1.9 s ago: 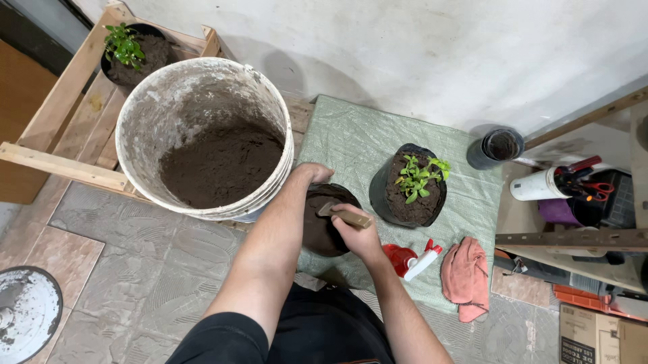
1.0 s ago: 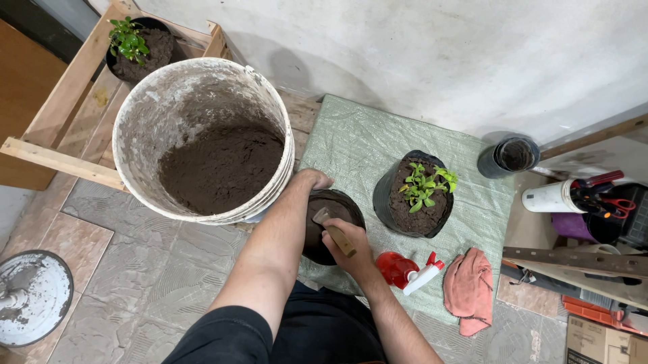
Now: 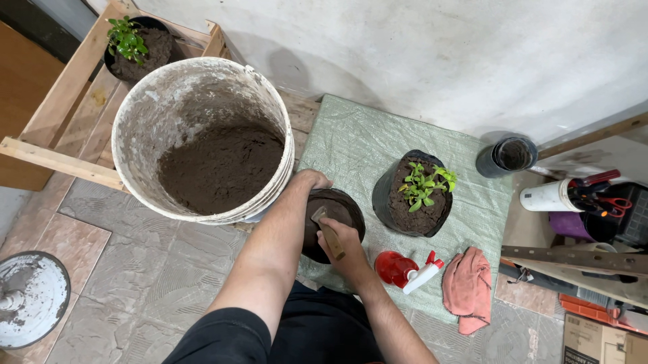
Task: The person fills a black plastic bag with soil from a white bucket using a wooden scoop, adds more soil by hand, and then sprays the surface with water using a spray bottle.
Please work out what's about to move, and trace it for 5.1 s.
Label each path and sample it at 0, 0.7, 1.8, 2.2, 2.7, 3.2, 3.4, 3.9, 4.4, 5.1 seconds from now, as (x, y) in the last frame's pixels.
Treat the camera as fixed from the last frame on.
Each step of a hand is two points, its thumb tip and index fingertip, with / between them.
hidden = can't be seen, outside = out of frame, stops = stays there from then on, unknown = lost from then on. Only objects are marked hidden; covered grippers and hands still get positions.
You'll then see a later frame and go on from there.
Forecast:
long wooden spoon: (327, 232) (326, 225) (366, 237) (334, 235) (232, 139) (291, 138) (292, 144) (277, 165) (243, 146) (240, 132)
white bucket of soil: (204, 140) (204, 140) (204, 140) (204, 140) (213, 148) (211, 145) (209, 145) (202, 144) (201, 143) (188, 146)
left hand: (334, 185)/(318, 182) (335, 184)/(318, 182) (378, 165)/(360, 172) (222, 123)/(232, 115) (174, 124)/(180, 127) (168, 122)/(170, 131) (167, 123)/(169, 132) (157, 114)/(161, 124) (154, 113)/(160, 123) (126, 107)/(158, 108)
right hand: (318, 229)/(318, 217) (317, 222)/(322, 208) (359, 239)/(357, 224) (356, 224)/(334, 222) (235, 162)/(247, 144) (270, 145)/(277, 144) (271, 151)/(277, 150) (241, 171)/(257, 170) (195, 164)/(228, 167) (192, 140)/(232, 151)

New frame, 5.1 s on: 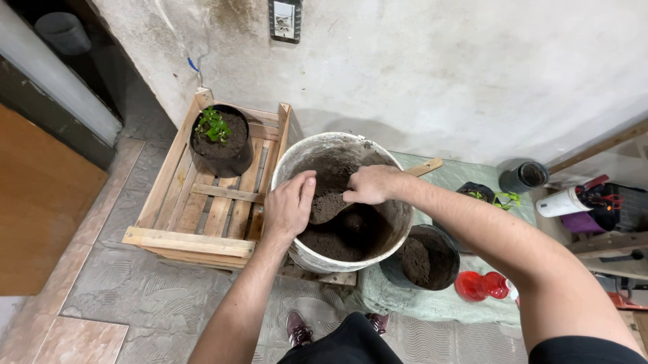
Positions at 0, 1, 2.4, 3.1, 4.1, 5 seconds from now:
long wooden spoon: (379, 185) (418, 201) (425, 209) (478, 222) (467, 266) (517, 245)
left hand: (309, 176)/(315, 175) (326, 186)/(318, 189) (327, 186)/(315, 196) (325, 188)/(315, 197) (328, 190)/(313, 201) (330, 191)/(317, 201)
right hand: (340, 197)/(365, 202) (383, 201)/(405, 214) (390, 209)/(409, 222) (438, 214)/(459, 235) (442, 258)/(460, 262) (454, 238)/(485, 244)

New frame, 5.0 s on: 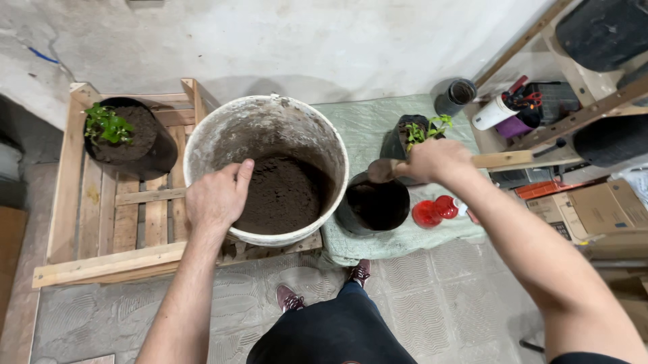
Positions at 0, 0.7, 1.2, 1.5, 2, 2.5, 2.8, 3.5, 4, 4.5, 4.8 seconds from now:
long wooden spoon: (446, 165) (298, 140) (287, 161) (300, 153) (308, 173) (290, 163) (295, 154) (335, 151) (408, 140) (438, 183) (421, 192)
left hand: (250, 163)/(245, 176) (241, 157)/(241, 178) (242, 152)/(241, 172) (244, 150)/(244, 172) (237, 153)/(240, 174) (233, 153)/(238, 172) (232, 153)/(239, 170) (245, 156)/(248, 171) (246, 158)/(244, 179) (239, 157)/(234, 186) (239, 153)/(235, 180)
right hand: (388, 175)/(420, 172) (277, 155)/(285, 154) (283, 164)/(282, 161) (291, 171)/(286, 166) (282, 197)/(289, 190) (251, 200)/(272, 190) (250, 187)/(280, 182) (297, 170)/(322, 168) (361, 152)/(392, 158) (400, 189)/(420, 195) (396, 189)/(405, 192)

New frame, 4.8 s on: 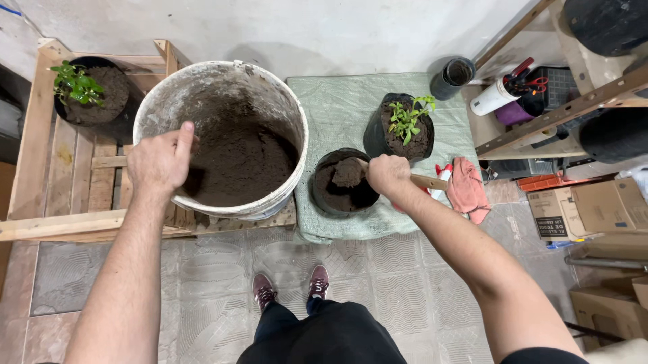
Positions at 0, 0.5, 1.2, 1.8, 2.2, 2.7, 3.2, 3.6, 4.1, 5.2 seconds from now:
long wooden spoon: (397, 177) (382, 178) (380, 171) (373, 169) (380, 172) (375, 169) (372, 181) (373, 173) (379, 180) (323, 157)
right hand: (371, 172)/(381, 176) (372, 175)/(374, 181) (364, 172)/(367, 177) (362, 172)/(365, 176) (373, 176)/(373, 179) (366, 174)/(365, 177) (362, 189)/(361, 189) (361, 174)/(361, 178) (373, 183)/(372, 187) (312, 157)/(296, 133)

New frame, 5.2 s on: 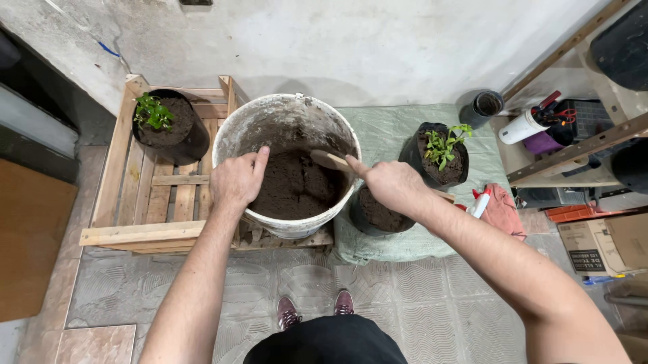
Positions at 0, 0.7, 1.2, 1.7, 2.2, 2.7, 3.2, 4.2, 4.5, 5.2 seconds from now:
long wooden spoon: (377, 177) (298, 191) (251, 141) (290, 156) (288, 157) (294, 163) (282, 163) (252, 126) (257, 120) (359, 120)
white bucket of soil: (288, 165) (291, 163) (292, 158) (287, 153) (286, 149) (287, 152) stops
left hand: (267, 148)/(261, 170) (307, 153)/(308, 172) (275, 144)/(274, 151) (300, 162)/(298, 163) (302, 173)/(295, 172) (303, 190)/(297, 186) (299, 192)/(290, 187) (279, 146)/(265, 147) (288, 141)/(271, 144) (391, 145)/(365, 143)
right hand: (367, 177)/(352, 155) (312, 174)/(310, 162) (332, 162)/(325, 155) (355, 166)/(367, 152) (355, 166)/(364, 150) (355, 168)/(364, 153) (357, 170)/(365, 154) (359, 164)/(365, 152) (379, 160)/(380, 152) (457, 176)/(442, 168)

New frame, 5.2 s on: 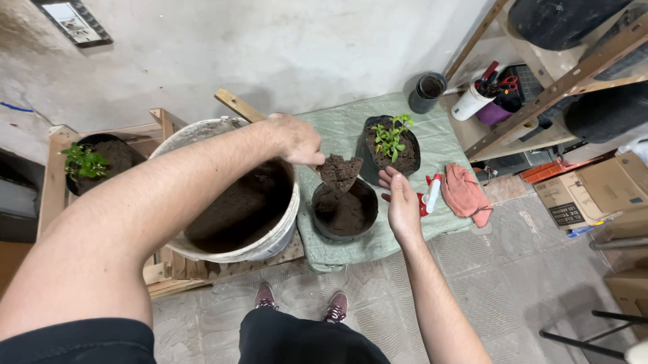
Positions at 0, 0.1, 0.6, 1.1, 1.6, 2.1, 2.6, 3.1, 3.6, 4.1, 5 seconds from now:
long wooden spoon: (288, 140) (301, 145) (322, 170) (341, 192) (352, 195) (353, 192) (362, 186) (311, 184) (289, 189) (251, 168) (285, 174)
white bucket of soil: (225, 192) (225, 192) (225, 192) (225, 192) (217, 193) (216, 195) (216, 196) (218, 197) (216, 197) (215, 187) (192, 181)
left hand: (324, 159)/(302, 160) (330, 165)/(310, 164) (334, 192)/(322, 185) (354, 179)/(335, 177) (238, 199)/(223, 198) (232, 200)/(226, 213) (232, 200)/(228, 213) (230, 202)/(229, 211) (220, 203)/(226, 210) (195, 183)/(193, 191) (188, 185)/(182, 198)
right hand: (400, 174)/(387, 168) (399, 174)/(386, 170) (359, 189)/(356, 187) (341, 194)/(347, 190) (346, 189)/(354, 192) (343, 187)/(350, 189) (360, 180)/(361, 180) (335, 190)/(322, 183) (296, 190)/(288, 184) (250, 165)/(249, 158) (286, 179)/(288, 182)

